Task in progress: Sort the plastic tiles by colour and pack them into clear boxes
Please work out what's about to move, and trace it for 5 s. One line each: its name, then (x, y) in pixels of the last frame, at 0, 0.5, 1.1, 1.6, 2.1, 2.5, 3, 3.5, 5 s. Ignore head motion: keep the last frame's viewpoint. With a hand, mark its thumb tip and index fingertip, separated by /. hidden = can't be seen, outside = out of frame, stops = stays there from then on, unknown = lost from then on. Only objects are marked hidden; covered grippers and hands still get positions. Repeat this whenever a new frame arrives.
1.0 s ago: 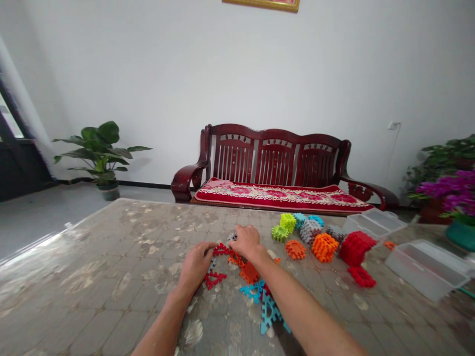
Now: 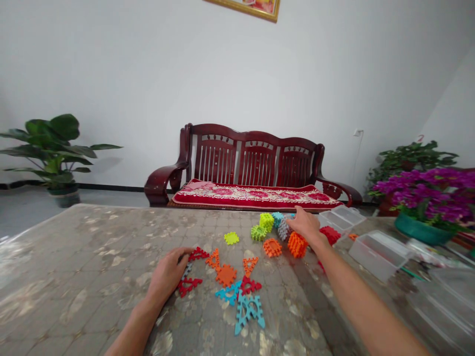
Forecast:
red triangle tile: (198, 254) (198, 254) (216, 252) stops
red triangle tile: (189, 285) (189, 285) (209, 291) (215, 285) (221, 278) stops
red triangle tile: (249, 286) (249, 286) (246, 283) (256, 284) (266, 278) (260, 272) (258, 270) (256, 272) (339, 241)
orange triangle tile: (214, 260) (214, 260) (223, 255) (232, 252) stops
orange square tile: (226, 275) (226, 275) (226, 274) (229, 276) (231, 265) stops
light teal triangle tile: (243, 312) (243, 312) (243, 298) (248, 293) (248, 276) stops
light teal triangle tile: (256, 310) (256, 310) (256, 310) (259, 314) (268, 296) (263, 282) (257, 289) stops
left hand: (187, 255)/(194, 252) (183, 255)/(191, 250) (216, 262)/(216, 248) (235, 318)/(230, 261) (221, 260)/(219, 243) (190, 264)/(191, 251) (194, 265)/(199, 255) stops
right hand: (289, 219)/(295, 210) (273, 226)/(271, 216) (246, 272)/(244, 258) (256, 300)/(253, 271) (274, 279)/(265, 266) (261, 287)/(256, 269) (263, 275)/(255, 268) (258, 274)/(256, 274) (346, 241)/(343, 242)

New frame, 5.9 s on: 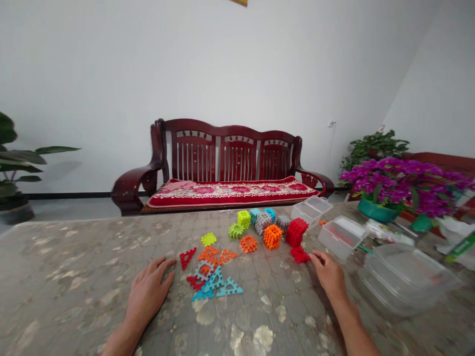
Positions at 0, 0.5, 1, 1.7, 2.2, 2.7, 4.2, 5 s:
orange triangle tile: (227, 256) (227, 256) (226, 258) (260, 237) (250, 241) (239, 259) (247, 242) (247, 240)
right hand: (310, 254)/(309, 254) (242, 263)/(233, 257) (239, 257)/(234, 260) (268, 241)/(265, 238) (258, 243)/(254, 242) (249, 256)/(251, 267) (252, 247)/(249, 249) (219, 252)/(215, 252)

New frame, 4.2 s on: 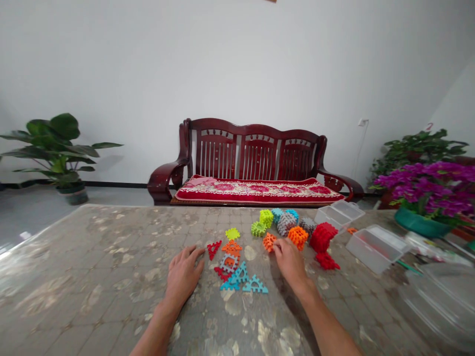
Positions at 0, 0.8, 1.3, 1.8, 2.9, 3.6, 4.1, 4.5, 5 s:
orange triangle tile: (232, 247) (231, 250) (243, 253) (243, 253) (243, 253) (243, 253) (246, 254) (272, 239) (270, 240)
right hand: (275, 246)/(271, 248) (241, 247)/(237, 247) (265, 249)/(260, 245) (281, 248)/(278, 242) (281, 245)/(279, 243) (252, 257)/(248, 255) (259, 255)/(256, 255) (282, 243)/(280, 243) (278, 244)/(275, 244)

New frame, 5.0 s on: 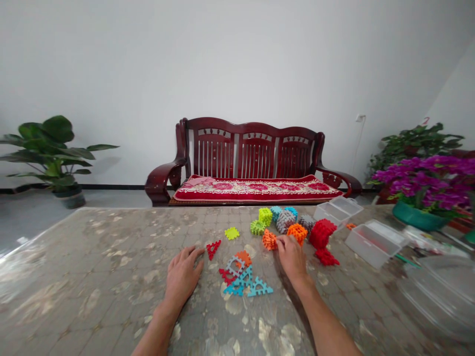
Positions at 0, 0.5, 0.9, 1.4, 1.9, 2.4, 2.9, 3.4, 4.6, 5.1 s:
orange triangle tile: (269, 238) (271, 238) (268, 238) (270, 239) (271, 239) (246, 244) (242, 243) stops
orange triangle tile: (269, 242) (269, 242) (268, 241) (270, 241) (271, 240) (246, 246) stops
orange square tile: (243, 259) (243, 259) (243, 259) (243, 259) (243, 259) (243, 259) (240, 259) (238, 260) (270, 239) (269, 237)
right hand: (277, 241)/(275, 242) (249, 264)/(243, 250) (272, 244)/(268, 235) (279, 244)/(277, 238) (281, 243)/(278, 239) (257, 249)/(253, 245) (250, 267)/(245, 255) (242, 269)/(240, 252) (272, 243)/(277, 235) (269, 242)/(276, 229)

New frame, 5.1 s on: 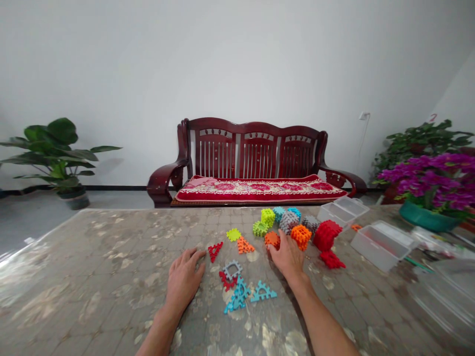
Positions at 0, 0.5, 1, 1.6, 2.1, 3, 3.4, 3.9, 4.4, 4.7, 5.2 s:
lime green square tile: (233, 234) (233, 234) (233, 234) (233, 234) (233, 234) (232, 232) (240, 239) (240, 239) (267, 208) (264, 214) (268, 210)
orange triangle tile: (245, 244) (245, 244) (244, 244) (251, 241) (274, 238) stops
orange triangle tile: (246, 247) (246, 247) (244, 247) (251, 243) (274, 241) stops
right hand: (272, 244)/(279, 231) (274, 243)/(280, 233) (251, 252)/(250, 246) (260, 247)/(258, 246) (283, 243)/(283, 242) (235, 236)/(231, 235) (244, 240)/(243, 234) (243, 242)/(245, 230) (267, 212)/(273, 199) (261, 218)/(259, 211) (243, 275)/(228, 262)

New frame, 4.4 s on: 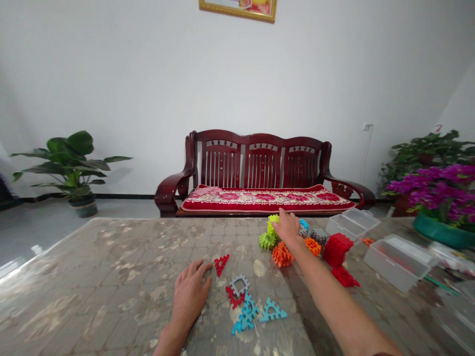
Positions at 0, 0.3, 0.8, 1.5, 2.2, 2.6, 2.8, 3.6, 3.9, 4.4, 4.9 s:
grey square frame tile: (239, 285) (239, 285) (238, 285) (279, 242) (304, 224) hidden hidden hidden hidden hidden hidden
light teal triangle tile: (249, 308) (249, 308) (249, 308) (249, 308) (249, 308) (249, 308) (249, 308) (259, 294) (266, 273) (266, 271) (289, 209)
right hand: (274, 223)/(279, 210) (268, 230)/(266, 222) (251, 292)/(235, 276) (285, 251)/(278, 237) (311, 230)/(298, 222) (308, 229)/(297, 219) (286, 260)/(275, 250) (270, 301)/(251, 290) (278, 278)/(265, 266) (276, 280)/(273, 277) (296, 218)/(295, 218)

